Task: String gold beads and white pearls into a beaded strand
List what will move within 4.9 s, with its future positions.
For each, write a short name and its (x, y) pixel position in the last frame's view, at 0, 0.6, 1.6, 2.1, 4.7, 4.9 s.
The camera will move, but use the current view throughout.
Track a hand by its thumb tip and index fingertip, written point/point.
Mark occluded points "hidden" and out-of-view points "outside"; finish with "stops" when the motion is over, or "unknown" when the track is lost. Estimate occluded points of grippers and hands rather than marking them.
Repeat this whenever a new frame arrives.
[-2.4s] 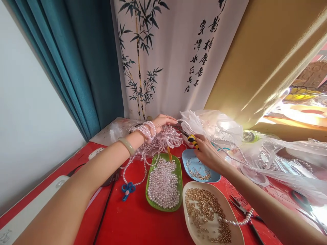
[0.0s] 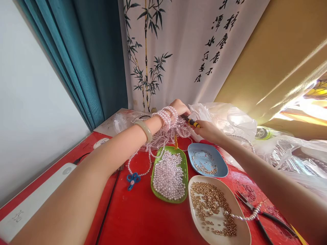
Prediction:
yellow and black pliers: (195, 125) (193, 125) (193, 125) (193, 127) (309, 233) (309, 233)
long pearl strand: (236, 136) (237, 136) hidden hidden (245, 157) (243, 161)

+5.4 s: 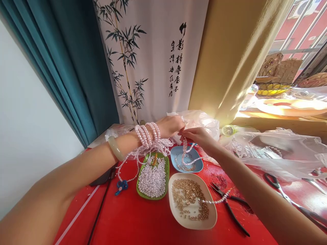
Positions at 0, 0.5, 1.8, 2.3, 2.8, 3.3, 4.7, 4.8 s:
long pearl strand: (192, 161) (195, 156) (253, 164) (220, 157) (203, 166) (232, 184) (215, 195) (214, 194)
left hand: (178, 130)/(182, 133) (191, 129)/(188, 126) (135, 90)/(138, 88) (107, 96)/(110, 95) (144, 94)/(145, 93) (201, 121)/(200, 122) (198, 120)/(198, 119) (199, 120)/(198, 119)
right hand: (181, 132)/(178, 138) (192, 131)/(187, 132) outside unknown

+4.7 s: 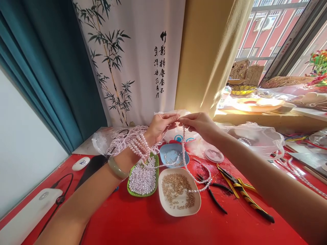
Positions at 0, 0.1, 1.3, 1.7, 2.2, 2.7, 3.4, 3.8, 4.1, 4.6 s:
long pearl strand: (195, 180) (195, 180) (183, 111) (184, 125) (183, 129) (177, 137) (173, 161) (170, 159) (176, 139) (181, 139)
left hand: (180, 118)/(180, 116) (181, 117)/(180, 116) (133, 77)/(131, 71) (120, 85)/(118, 83) (119, 89)/(118, 88) (115, 86)/(114, 86) (140, 99)/(137, 95) (151, 88)/(149, 85) (138, 89)/(134, 86) (151, 98)/(149, 95)
right hand: (178, 119)/(178, 123) (177, 119)/(178, 123) (206, 125)/(202, 132) (207, 139)/(211, 146) (203, 145)/(204, 148) (197, 152)/(193, 155) (186, 145)/(184, 146) (162, 138)/(161, 141) (179, 136)/(178, 143) (191, 137)/(188, 146)

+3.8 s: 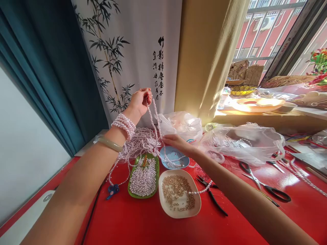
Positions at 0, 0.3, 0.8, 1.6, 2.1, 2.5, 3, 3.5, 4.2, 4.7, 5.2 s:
long pearl strand: (169, 161) (175, 141) (180, 140) (184, 170) (186, 172) (183, 170) (182, 168) (183, 164) (189, 123) (191, 156) (187, 163)
left hand: (149, 91)/(147, 89) (137, 93)/(134, 90) (150, 101)/(148, 98) (169, 108)/(168, 108) (169, 109)/(172, 112) (168, 101)/(179, 118) (176, 105)/(176, 106) (184, 109)/(186, 109) (162, 73)/(162, 70) (138, 109)/(138, 106) unknown
right hand: (162, 139)/(160, 143) (178, 137)/(177, 144) (189, 138)/(187, 147) (173, 122)/(167, 125) (176, 118)/(172, 121) (170, 117)/(168, 119) (176, 107)/(176, 109) (184, 103)/(182, 106) (192, 128)/(189, 134) (208, 169)/(211, 178) (201, 174)/(206, 183)

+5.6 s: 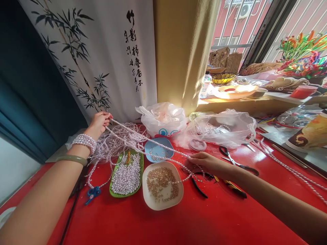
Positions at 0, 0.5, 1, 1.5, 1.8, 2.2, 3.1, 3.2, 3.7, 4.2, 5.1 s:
long pearl strand: (171, 158) (174, 176) (172, 174) (172, 174) (172, 174) (173, 177) (172, 174) (172, 175) (170, 175) (169, 176) (173, 177)
left hand: (110, 115)/(110, 113) (109, 115)/(111, 115) (117, 115)/(113, 114) (112, 110)/(110, 109) unknown
right hand: (187, 159)/(189, 167) (189, 159)/(190, 170) (165, 155)/(168, 155) (168, 156)/(169, 160) (172, 156)/(173, 159) (141, 141)/(143, 139) unknown

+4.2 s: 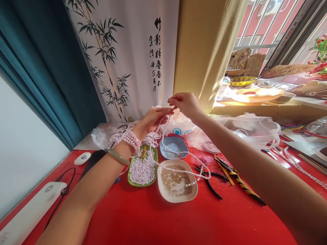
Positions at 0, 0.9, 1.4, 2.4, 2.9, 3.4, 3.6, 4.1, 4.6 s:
long pearl strand: (186, 172) (191, 173) (200, 176) (197, 171) (194, 170) stops
left hand: (172, 110)/(172, 110) (183, 105)/(184, 106) (191, 117)/(192, 119) (182, 134)/(183, 135) (174, 129)/(175, 128) (177, 132)/(178, 132) (178, 133)/(177, 135) (179, 138)/(179, 135) (178, 135)/(182, 128)
right hand: (169, 101)/(168, 104) (182, 91)/(185, 95) (191, 101)/(196, 105) (181, 131)/(181, 135) (181, 128)/(180, 131) (177, 134)/(178, 137) (179, 130)/(178, 131) (183, 130)/(177, 128) (176, 139)/(171, 136)

